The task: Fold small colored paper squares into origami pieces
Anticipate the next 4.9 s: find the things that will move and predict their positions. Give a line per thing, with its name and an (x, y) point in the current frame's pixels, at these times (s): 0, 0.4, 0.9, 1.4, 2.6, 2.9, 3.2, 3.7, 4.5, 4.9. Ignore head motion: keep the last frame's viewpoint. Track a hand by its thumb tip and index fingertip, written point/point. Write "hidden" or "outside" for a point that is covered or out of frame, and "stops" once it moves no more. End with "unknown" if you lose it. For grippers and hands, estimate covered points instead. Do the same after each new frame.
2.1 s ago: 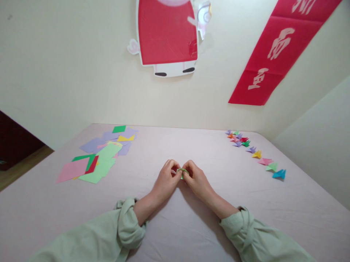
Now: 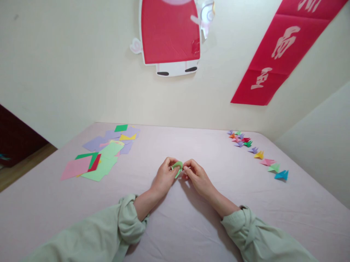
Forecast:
left hand: (180, 166)/(178, 164) (179, 169)/(179, 167) (181, 166)/(182, 169) (179, 173)/(186, 169) (180, 171)/(182, 171) (182, 169)/(182, 172) (182, 169)/(182, 172) (181, 166)/(182, 167) (182, 166)/(181, 163) (181, 167)/(179, 163)

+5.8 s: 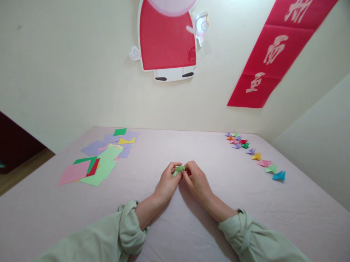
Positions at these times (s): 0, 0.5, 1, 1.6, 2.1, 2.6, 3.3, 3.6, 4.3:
light green origami paper: (179, 170) (181, 172) (182, 169) (185, 171) stops
left hand: (181, 173)/(182, 166) (185, 174)/(186, 172) (184, 174)/(181, 169) (184, 174)/(182, 171) (181, 174)/(182, 174) (182, 173)/(182, 173) (187, 171)/(183, 176) (188, 173)/(184, 178) (188, 173)/(183, 179)
right hand: (184, 172)/(184, 173) (186, 168)/(188, 175) (184, 172)/(186, 174) (186, 171)/(186, 172) (186, 171)/(186, 171) (186, 168)/(184, 171) (185, 168)/(185, 172) (188, 163)/(186, 173) (186, 166)/(190, 174)

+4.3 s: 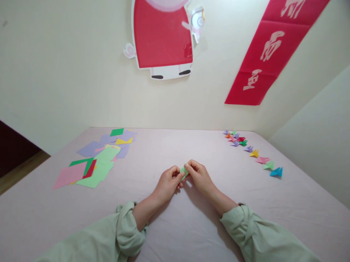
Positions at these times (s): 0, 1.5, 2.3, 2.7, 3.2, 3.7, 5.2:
light green origami paper: (184, 172) (185, 173) (178, 163) (180, 165) (181, 171) stops
left hand: (187, 172)/(182, 178) (185, 177)/(186, 173) (181, 166)/(182, 170) (183, 168)/(184, 174) (181, 168)/(181, 173) (181, 169)/(180, 173) (181, 172)/(181, 171)
right hand: (184, 165)/(189, 173) (187, 163)/(189, 172) (183, 168)/(181, 166) (183, 168)/(182, 169) (184, 167)/(185, 172) (183, 171)/(183, 173) (186, 170)/(184, 170)

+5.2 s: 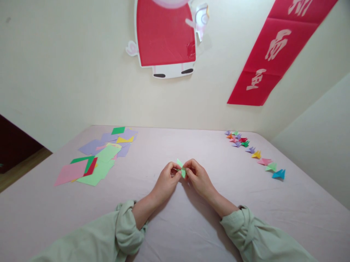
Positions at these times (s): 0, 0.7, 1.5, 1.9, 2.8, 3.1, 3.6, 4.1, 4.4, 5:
right hand: (187, 170)/(185, 170) (186, 171)/(183, 171) (186, 169)/(184, 170) (184, 173)/(181, 168) (182, 174)/(182, 173) (185, 166)/(182, 172) (181, 170)/(181, 173) stops

